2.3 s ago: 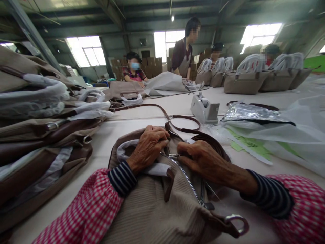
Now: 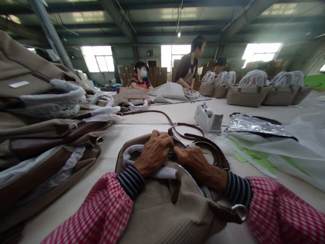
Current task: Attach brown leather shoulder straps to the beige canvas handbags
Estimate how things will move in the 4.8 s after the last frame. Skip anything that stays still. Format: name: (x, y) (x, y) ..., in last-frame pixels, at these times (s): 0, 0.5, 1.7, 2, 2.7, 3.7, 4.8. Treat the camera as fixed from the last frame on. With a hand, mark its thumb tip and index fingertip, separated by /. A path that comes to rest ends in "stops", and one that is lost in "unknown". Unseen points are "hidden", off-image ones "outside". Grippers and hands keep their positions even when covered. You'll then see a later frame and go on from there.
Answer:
beige canvas handbag: (167, 197) (167, 196) (164, 194) (164, 193) (162, 191) (158, 196) (160, 194)
coiled brown leather strap: (209, 149) (206, 147) (207, 148) (206, 148) (205, 145) (203, 144) (202, 144)
left hand: (169, 146)/(175, 148) (166, 148)/(172, 150) (166, 149)/(170, 149) (169, 150)/(169, 152) (169, 149)/(167, 153) (171, 144)/(170, 147) (172, 146)/(172, 148)
right hand: (177, 156)/(177, 157) (176, 154)/(175, 153) (176, 157)/(174, 154) (177, 157)/(174, 154) (176, 155)/(176, 156) (171, 148)/(172, 150) (172, 144)/(175, 154)

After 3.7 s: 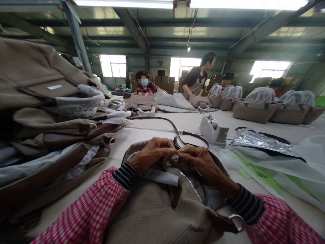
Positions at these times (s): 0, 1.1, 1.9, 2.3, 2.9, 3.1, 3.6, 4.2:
beige canvas handbag: (162, 200) (164, 200) (165, 198) (165, 198) (164, 200) (167, 199) (166, 191) (174, 203)
coiled brown leather strap: (208, 155) (207, 155) (211, 156) (211, 158) (203, 169) (207, 167) (206, 165) (205, 163)
left hand: (178, 151)/(176, 155) (178, 154)/(177, 155) (176, 151)/(176, 153) (174, 151)/(175, 153) (179, 153)/(178, 154) (182, 154)/(180, 156) (183, 159)/(180, 162) (181, 175)/(194, 184)
right hand: (178, 155)/(177, 158) (178, 152)/(180, 162) (177, 150)/(179, 161) (177, 148)/(178, 158) (190, 147)/(190, 151) (216, 163)/(212, 161) unknown

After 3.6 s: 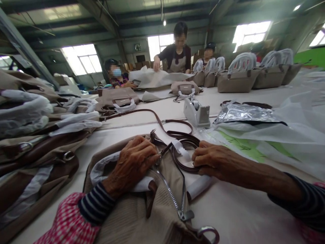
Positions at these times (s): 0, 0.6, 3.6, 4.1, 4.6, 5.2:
beige canvas handbag: (140, 200) (136, 228) hidden (117, 234) outside (116, 220)
left hand: (159, 156)/(157, 159) (149, 182)/(166, 187) unknown

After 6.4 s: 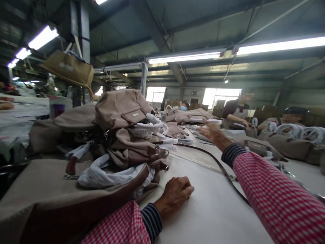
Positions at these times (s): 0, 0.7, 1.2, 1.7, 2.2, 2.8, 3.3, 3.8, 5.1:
beige canvas handbag: (124, 110) (126, 109) (146, 128) outside outside outside outside outside outside
left hand: (193, 190)/(191, 195) (197, 203)/(196, 202) (193, 196)/(192, 196) (188, 182)/(183, 178) outside/(279, 235) (252, 228)/(244, 236) (240, 218)/(223, 217) unknown
right hand: (200, 121)/(199, 126) (154, 129)/(154, 122) (184, 137)/(184, 138) outside outside outside outside outside (255, 216)/(242, 209)

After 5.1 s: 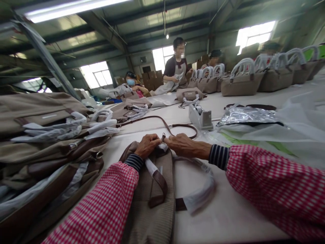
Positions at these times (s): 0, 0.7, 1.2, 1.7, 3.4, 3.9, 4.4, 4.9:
beige canvas handbag: (150, 197) (149, 205) (163, 190) (163, 207) (152, 202) (149, 206) (173, 209) (168, 207)
left hand: (162, 140)/(158, 145) (160, 138)/(157, 143) (166, 132)/(163, 138) (204, 191)/(198, 184) (167, 158)/(169, 159) (164, 153)/(163, 157) (175, 163)/(171, 167) (167, 164)/(161, 169)
right hand: (172, 145)/(168, 145) (185, 192)/(183, 194) (197, 186)/(188, 182) (203, 189)/(199, 193) (179, 177)/(177, 177) (175, 185)/(175, 185) (209, 185)/(212, 189) (204, 178)/(208, 184)

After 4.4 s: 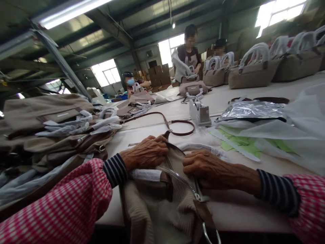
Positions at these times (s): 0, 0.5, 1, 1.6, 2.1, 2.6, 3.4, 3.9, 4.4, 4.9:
beige canvas handbag: (160, 197) (156, 195) (159, 198) (158, 199) (157, 197) (152, 186) (151, 177) (152, 180) (147, 186) (148, 196)
left hand: (167, 157)/(164, 161) (161, 158)/(155, 162) unknown
right hand: (197, 179)/(198, 182) (192, 172)/(195, 178) (167, 151)/(164, 151) (162, 152)/(162, 152) (160, 151)/(161, 149) (163, 148)/(162, 149) unknown

